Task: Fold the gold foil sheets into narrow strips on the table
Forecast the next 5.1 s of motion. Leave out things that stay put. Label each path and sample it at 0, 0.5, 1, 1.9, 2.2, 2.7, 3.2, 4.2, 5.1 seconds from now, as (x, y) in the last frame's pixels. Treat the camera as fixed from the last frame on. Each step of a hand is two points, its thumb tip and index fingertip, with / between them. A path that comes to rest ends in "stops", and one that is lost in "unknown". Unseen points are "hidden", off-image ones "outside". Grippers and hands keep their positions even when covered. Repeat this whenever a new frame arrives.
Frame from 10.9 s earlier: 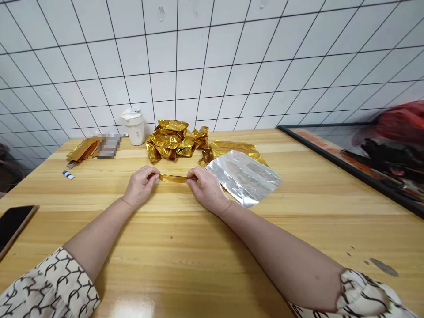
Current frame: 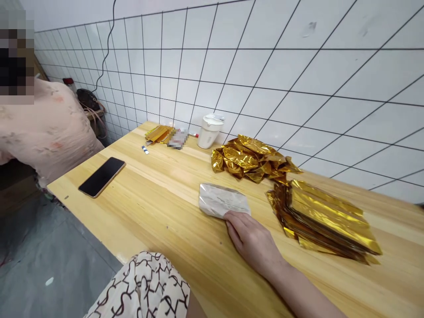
silver foil sheet: (224, 201) (226, 203) (227, 200) (228, 195) (231, 201) (228, 204) (231, 199) (231, 207) (236, 211)

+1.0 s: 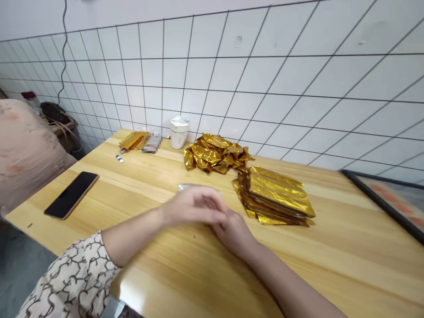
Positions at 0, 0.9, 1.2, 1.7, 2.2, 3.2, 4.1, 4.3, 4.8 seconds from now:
silver foil sheet: (197, 194) (197, 189) (201, 193) (199, 197) (201, 192) (201, 199) (206, 202) (205, 202) (207, 196)
left hand: (227, 224)/(221, 217) (187, 187)/(183, 186) (186, 193)/(182, 188) (188, 200)/(183, 195) (185, 195)/(182, 193) (184, 195)/(184, 197) (188, 195)/(184, 184) (188, 201)/(187, 189) (183, 192)/(189, 195)

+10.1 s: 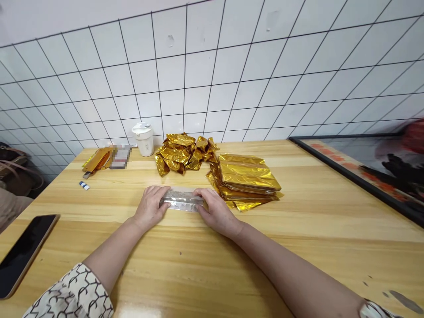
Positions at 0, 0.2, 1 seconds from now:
left hand: (166, 201)/(171, 189) (164, 202)/(170, 197) (182, 225)/(184, 210)
right hand: (198, 204)/(190, 198) (196, 205)/(187, 194) (185, 223)/(181, 208)

